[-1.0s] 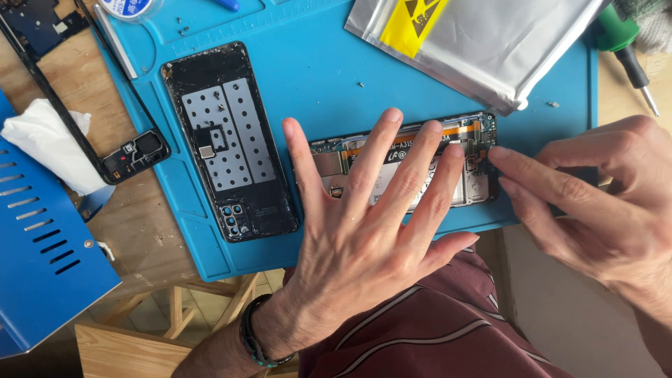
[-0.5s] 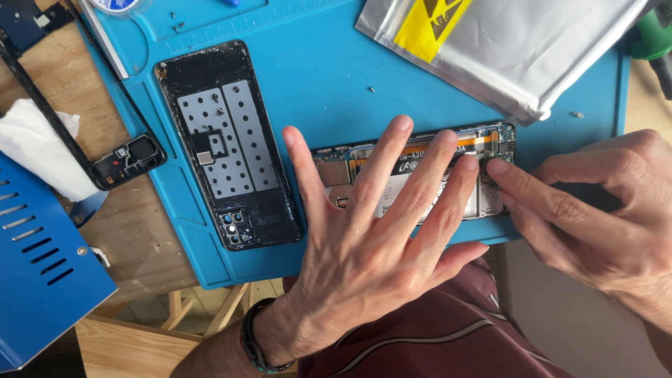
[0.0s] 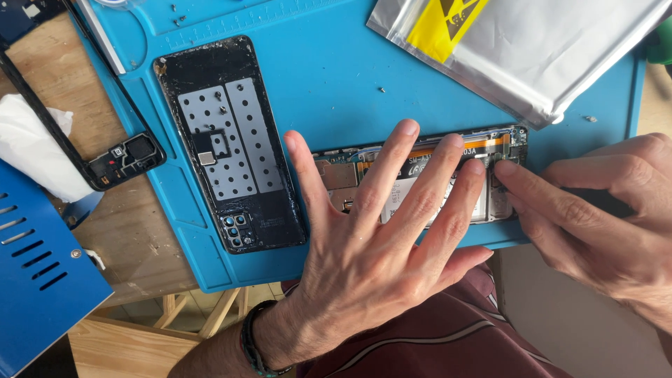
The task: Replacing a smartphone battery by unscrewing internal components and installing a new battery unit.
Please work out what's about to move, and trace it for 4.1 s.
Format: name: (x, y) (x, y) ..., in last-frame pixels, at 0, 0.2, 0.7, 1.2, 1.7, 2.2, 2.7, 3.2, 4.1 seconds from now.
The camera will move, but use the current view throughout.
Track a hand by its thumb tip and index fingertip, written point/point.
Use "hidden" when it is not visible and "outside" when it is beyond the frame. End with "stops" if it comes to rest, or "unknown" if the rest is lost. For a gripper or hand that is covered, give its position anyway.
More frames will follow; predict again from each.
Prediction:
left hand: (500, 249)/(476, 165) (498, 248)/(479, 166) (500, 235)/(473, 155) (496, 229)/(484, 149) (483, 228)/(466, 164) (497, 233)/(472, 162) (500, 227)/(472, 164) (489, 224)/(473, 159) (497, 236)/(470, 171)
right hand: (525, 167)/(504, 168) (520, 171)/(501, 169) (523, 187)/(498, 161) (518, 189)/(490, 161) (540, 173)/(516, 153) (533, 182)/(496, 160) (586, 163)/(558, 159) (551, 172)/(520, 165) (596, 165)/(545, 149)

